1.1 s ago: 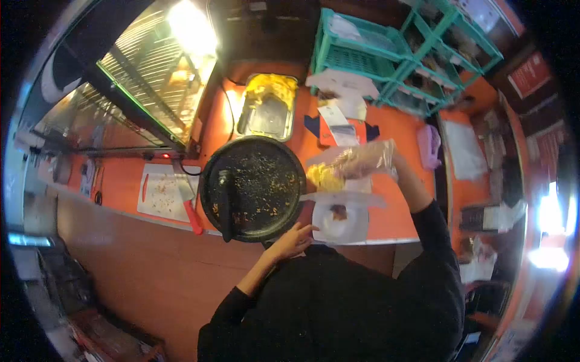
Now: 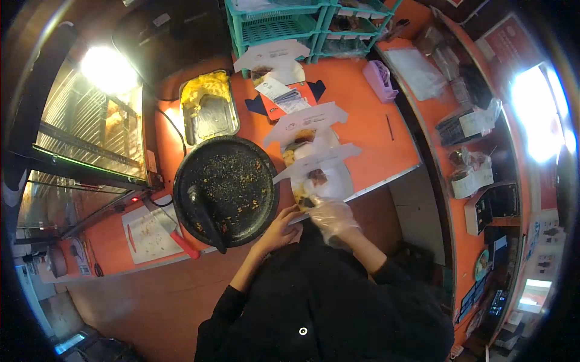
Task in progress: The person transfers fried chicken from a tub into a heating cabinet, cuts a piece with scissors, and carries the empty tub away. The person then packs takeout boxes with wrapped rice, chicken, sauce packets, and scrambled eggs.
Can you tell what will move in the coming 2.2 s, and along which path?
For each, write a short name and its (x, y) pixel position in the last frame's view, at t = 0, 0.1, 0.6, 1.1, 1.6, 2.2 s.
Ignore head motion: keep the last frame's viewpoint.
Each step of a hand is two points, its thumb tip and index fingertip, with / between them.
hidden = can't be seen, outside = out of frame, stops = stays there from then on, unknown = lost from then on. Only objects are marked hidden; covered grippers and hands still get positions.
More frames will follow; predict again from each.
black serving spoon: (308, 203) (300, 191) (317, 173) (311, 95) (217, 117) (228, 115)
left hand: (296, 230)/(302, 213) (297, 231)/(303, 213) (291, 227)/(298, 210) (304, 201)/(308, 195) (299, 211)/(296, 207) (301, 213)/(304, 213)
right hand: (311, 209)/(316, 195) (306, 207)/(312, 192) (326, 184)/(327, 171) (325, 96)/(319, 93) (226, 120)/(227, 116) (358, 115)/(356, 123)

